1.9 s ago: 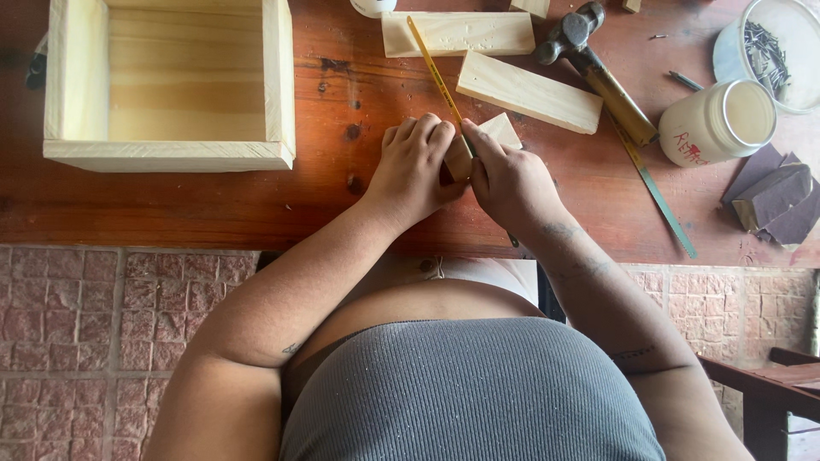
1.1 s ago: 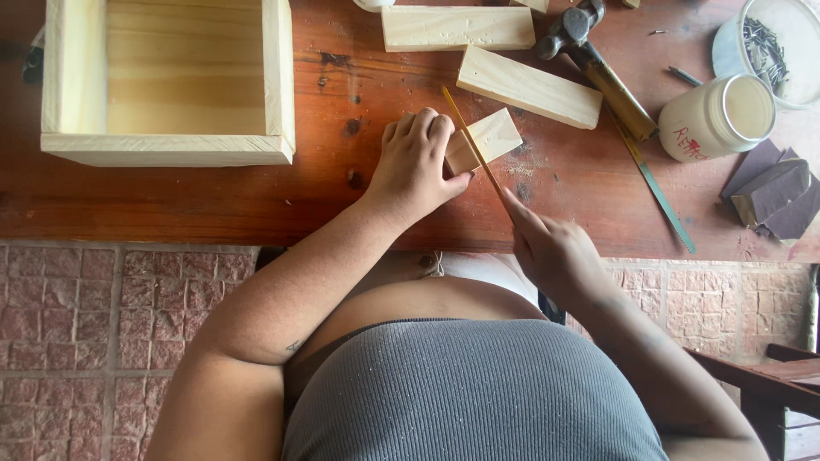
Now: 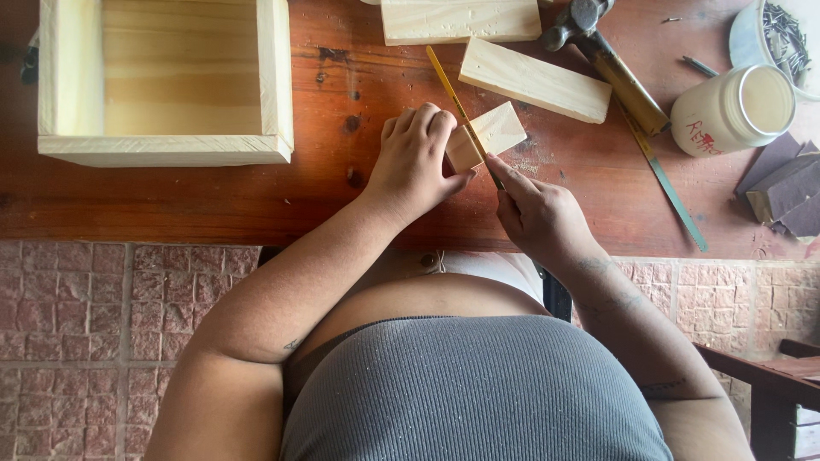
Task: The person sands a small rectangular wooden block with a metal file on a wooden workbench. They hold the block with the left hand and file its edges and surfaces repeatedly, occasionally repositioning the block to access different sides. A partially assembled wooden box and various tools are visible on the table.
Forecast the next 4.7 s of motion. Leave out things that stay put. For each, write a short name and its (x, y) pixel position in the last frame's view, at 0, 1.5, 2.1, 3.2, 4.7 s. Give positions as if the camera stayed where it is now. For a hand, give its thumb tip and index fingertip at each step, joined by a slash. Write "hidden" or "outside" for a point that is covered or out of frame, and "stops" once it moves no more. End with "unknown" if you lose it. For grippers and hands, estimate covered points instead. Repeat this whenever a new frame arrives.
small notched wooden block: (480, 140) (483, 138) (482, 133) (490, 119) (496, 116)
yellow and green hacksaw blade: (480, 149) (460, 121) (539, 129) (495, 125) (498, 130)
left hand: (464, 174)/(448, 136) (466, 172)/(452, 135) (454, 156)/(467, 116) (468, 140)/(466, 119) (475, 142)/(464, 129)
right hand: (505, 196)/(490, 159) (479, 165)/(464, 122) (540, 179)/(556, 127) (512, 187)/(507, 141) (525, 187)/(507, 135)

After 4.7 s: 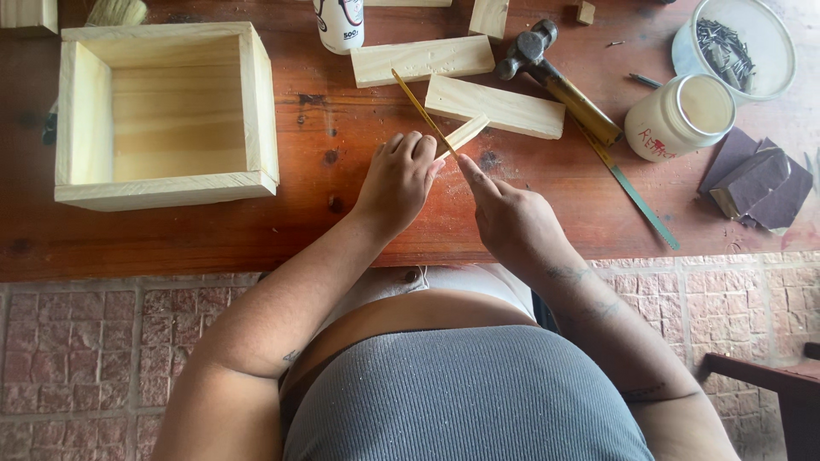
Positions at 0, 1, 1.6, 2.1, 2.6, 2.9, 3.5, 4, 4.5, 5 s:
small notched wooden block: (455, 140) (472, 155) (474, 159) (475, 161) (485, 154) (484, 154) (488, 168) (477, 166) (494, 155) (492, 158)
yellow and green hacksaw blade: (452, 151) (472, 175) (477, 175) (478, 167) (448, 130) (444, 130) (479, 173) (478, 133) (452, 129) (450, 129)
left hand: (440, 164)/(428, 154) (453, 171)/(441, 164) (453, 174)/(443, 170) (450, 176)/(448, 176) (448, 174)/(445, 172) (454, 175)/(446, 177) (466, 181)/(454, 176) (460, 179)/(451, 172) (460, 178)/(450, 178) (458, 177)/(449, 179)
right hand: (483, 199)/(461, 155) (502, 227)/(480, 175) (505, 208)/(484, 175) (511, 201)/(493, 166) (473, 179)/(459, 142) (471, 174)/(454, 139) (509, 223)/(488, 178) (506, 193)/(489, 150) (479, 180)/(464, 138) (479, 185)/(460, 141)

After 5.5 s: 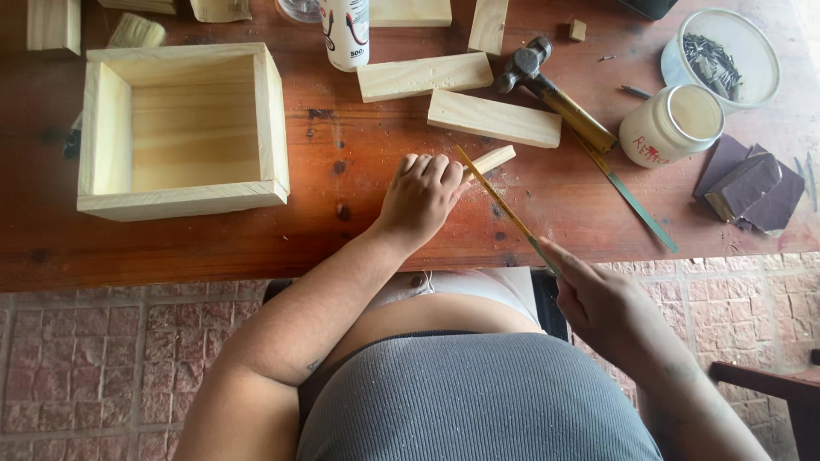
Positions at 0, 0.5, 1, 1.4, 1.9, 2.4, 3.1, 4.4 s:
small notched wooden block: (483, 164) (474, 156) (473, 152) (476, 158) (476, 157) (471, 164) (480, 157) (469, 173)
yellow and green hacksaw blade: (524, 230) (521, 213) (514, 215) (485, 192) (473, 178) (478, 163) (450, 142) (532, 212)
right hand: (564, 287)/(543, 244) (559, 260)/(534, 213) (541, 248)/(520, 209) (498, 216)/(482, 172) (501, 222)/(476, 175) (492, 194)/(474, 151) (471, 180)/(451, 138) (538, 233)/(529, 173)

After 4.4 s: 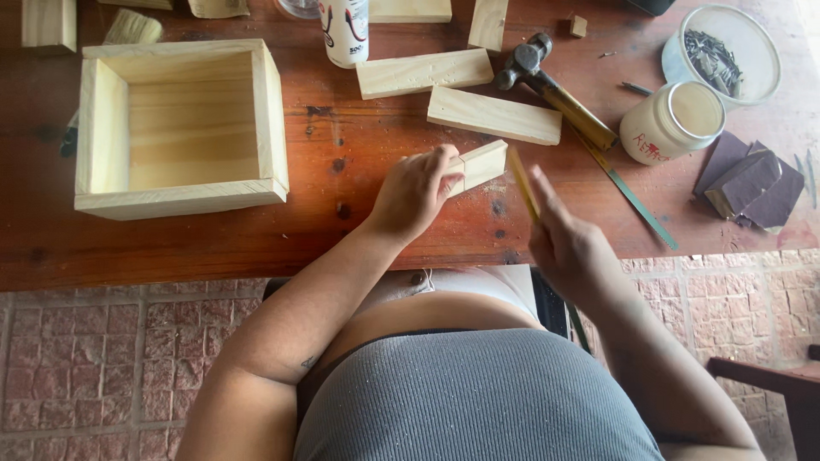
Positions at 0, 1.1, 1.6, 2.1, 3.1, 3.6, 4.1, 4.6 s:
small notched wooden block: (470, 170) (484, 119) (456, 154) (475, 147) stops
yellow and green hacksaw blade: (533, 209) (623, 175) (562, 195) (505, 179) (465, 135) (468, 142) (476, 157) (474, 149)
flat pine plank: (495, 115) (528, 121) (502, 157) (509, 155) stops
left hand: (461, 172)/(456, 161) (463, 143)/(469, 100) (433, 181)/(438, 130) (465, 178)/(453, 127) (456, 175)/(448, 133) stops
right hand: (539, 231)/(531, 170) (633, 160)/(627, 136) (560, 203)/(540, 190) (505, 191)/(504, 139) (480, 169)/(467, 133) (485, 182)/(470, 143) (493, 198)/(477, 157) (490, 190)/(474, 151)

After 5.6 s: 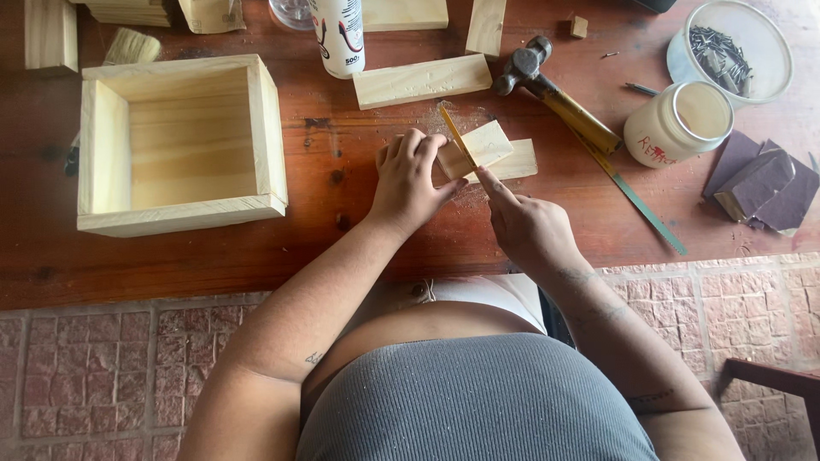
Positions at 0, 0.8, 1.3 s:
yellow and green hacksaw blade: (475, 166) (477, 180) (489, 194)
right hand: (498, 205)/(478, 167) (491, 220)/(493, 160) (518, 246)/(500, 205)

